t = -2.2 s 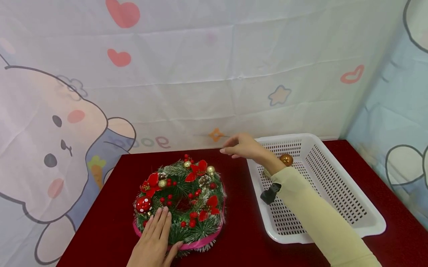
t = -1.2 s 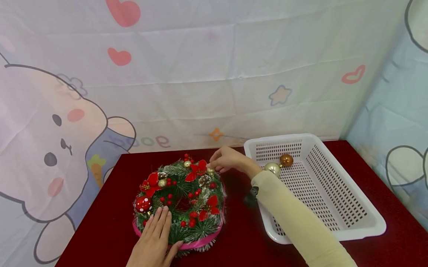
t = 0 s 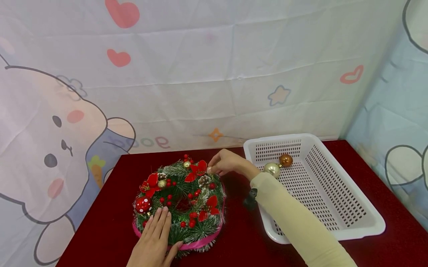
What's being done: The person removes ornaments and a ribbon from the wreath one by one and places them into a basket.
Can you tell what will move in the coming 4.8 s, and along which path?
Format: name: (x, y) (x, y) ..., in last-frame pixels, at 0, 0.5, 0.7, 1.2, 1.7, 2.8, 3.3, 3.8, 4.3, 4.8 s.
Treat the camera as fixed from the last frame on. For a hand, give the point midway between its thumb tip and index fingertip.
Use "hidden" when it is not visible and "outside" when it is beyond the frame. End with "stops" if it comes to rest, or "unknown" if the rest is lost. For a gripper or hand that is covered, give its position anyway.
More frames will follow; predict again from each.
small gold bauble: (210, 170) (211, 169) (211, 170) (213, 171) (211, 170) (209, 169) (208, 167) (211, 165) (215, 159) (225, 152)
right hand: (206, 168) (208, 168) (208, 169) (211, 171) (210, 171) (206, 169) (206, 166) (209, 165) (213, 160) (222, 152)

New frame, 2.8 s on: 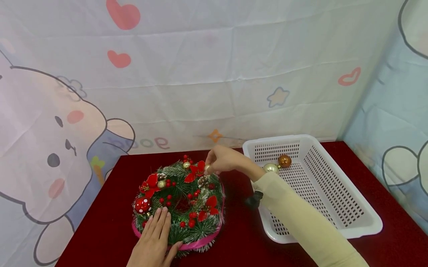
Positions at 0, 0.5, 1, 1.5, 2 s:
small gold bauble: (208, 169) (208, 167) (211, 165) (215, 159) (224, 152)
right hand: (205, 170) (206, 167) (208, 165) (212, 160) (221, 152)

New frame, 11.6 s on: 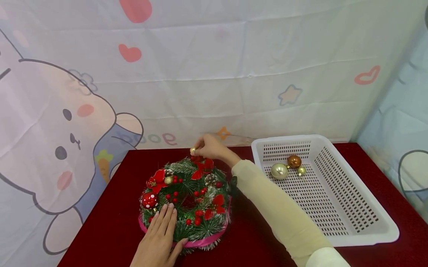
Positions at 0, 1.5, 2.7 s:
small gold bauble: (193, 151) (192, 145) (207, 136)
right hand: (192, 152) (192, 146) (206, 136)

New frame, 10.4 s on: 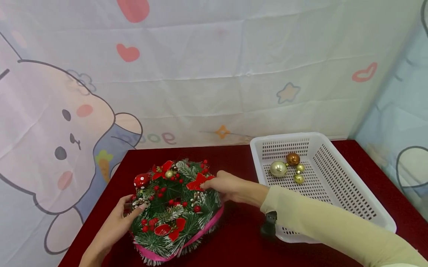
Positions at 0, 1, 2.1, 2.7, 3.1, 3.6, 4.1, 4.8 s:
small gold bauble: (169, 174) (189, 180) (188, 181) (188, 181) (187, 181) (188, 182) (189, 180) (191, 171)
left hand: (144, 194) (157, 184) (164, 203) (184, 223) (189, 227) stops
right hand: (205, 180) (213, 219) (195, 174) (186, 172) (185, 177) (185, 181) (186, 179) (189, 169)

